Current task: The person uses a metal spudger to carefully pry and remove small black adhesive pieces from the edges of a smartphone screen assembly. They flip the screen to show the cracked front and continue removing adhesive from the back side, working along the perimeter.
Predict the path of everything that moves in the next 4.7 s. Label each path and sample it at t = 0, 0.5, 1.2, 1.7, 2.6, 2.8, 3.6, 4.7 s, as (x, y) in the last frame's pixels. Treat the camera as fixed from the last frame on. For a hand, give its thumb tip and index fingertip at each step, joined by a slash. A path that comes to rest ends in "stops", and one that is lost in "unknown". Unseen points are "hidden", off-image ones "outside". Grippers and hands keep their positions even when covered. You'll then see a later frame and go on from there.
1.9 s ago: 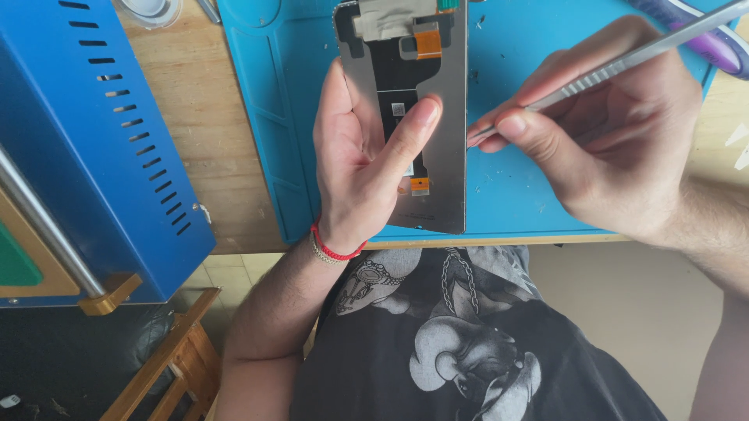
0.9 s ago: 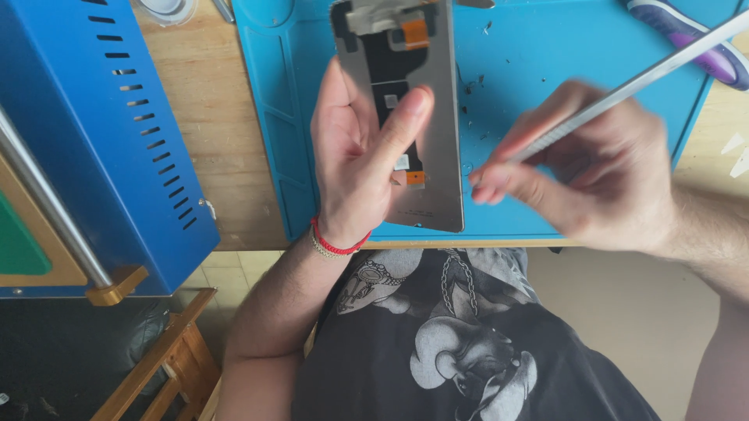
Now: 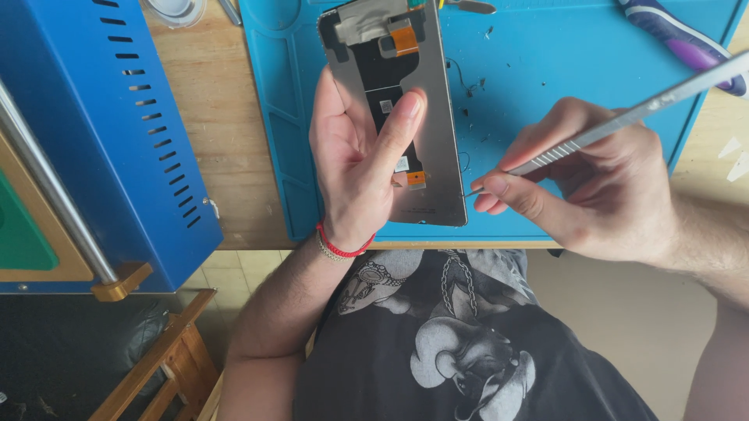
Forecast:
smartphone screen assembly: (398, 110) (386, 104) (379, 99) (383, 99) (379, 99) stops
metal spudger with ribbed handle: (618, 122) (620, 118) (549, 141) (606, 122) (600, 122) (593, 127) stops
left hand: (416, 96)/(389, 78) (398, 88)/(357, 112) (381, 78)/(352, 86) (395, 83)/(349, 111) (391, 82)/(344, 113) (390, 82)/(341, 114) (387, 81)/(346, 103) (388, 80)/(357, 83)
right hand: (489, 187)/(513, 169) (496, 185)/(521, 159) (482, 212)/(484, 202) (492, 187)/(500, 162) (493, 177)/(495, 169) (491, 182)/(494, 175) (493, 181)/(500, 171) (495, 183)/(511, 164)

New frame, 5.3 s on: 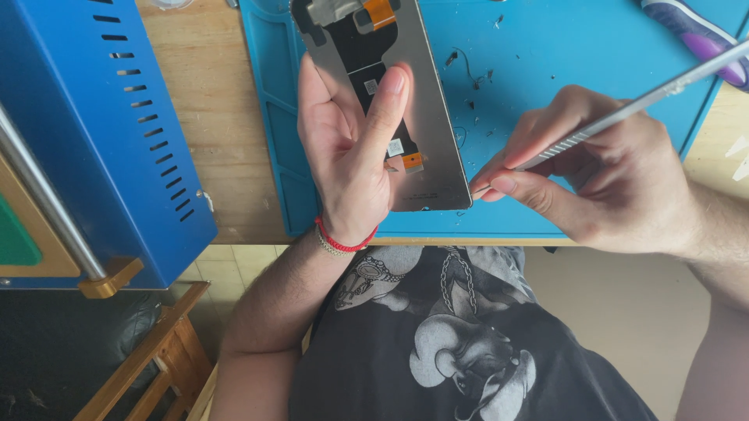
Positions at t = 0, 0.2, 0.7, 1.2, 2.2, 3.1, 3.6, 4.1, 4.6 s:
smartphone screen assembly: (387, 94) (389, 92) (395, 91) (395, 92) (391, 91) (392, 92) (390, 97) (399, 99) (423, 104)
metal spudger with ribbed handle: (614, 117) (593, 84) (465, 74) stops
left hand: (403, 76)/(351, 104) (407, 81)/(351, 100) (414, 79)/(356, 100) (415, 80)/(356, 110) (409, 78)/(351, 115) (410, 76)/(354, 114) (409, 81)/(365, 104) (421, 85)/(365, 111) (447, 92)/(414, 68)
right hand: (499, 189)/(516, 166) (510, 182)/(516, 163) (496, 167)/(496, 162) (485, 179)/(480, 182) (511, 172)/(511, 181) (487, 174)/(484, 179) (492, 170)/(491, 182) (519, 113)/(512, 104) (515, 118)/(517, 116)

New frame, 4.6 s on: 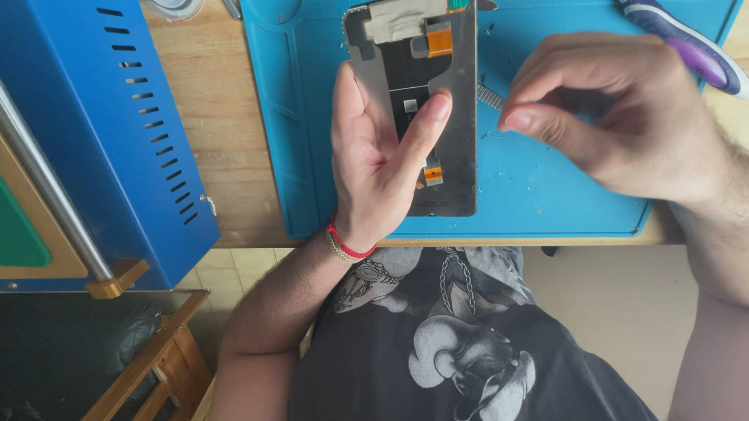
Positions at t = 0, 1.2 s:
left hand: (439, 97)/(407, 75) (450, 105)/(411, 90)
right hand: (506, 122)/(507, 120) (491, 171)/(499, 179)

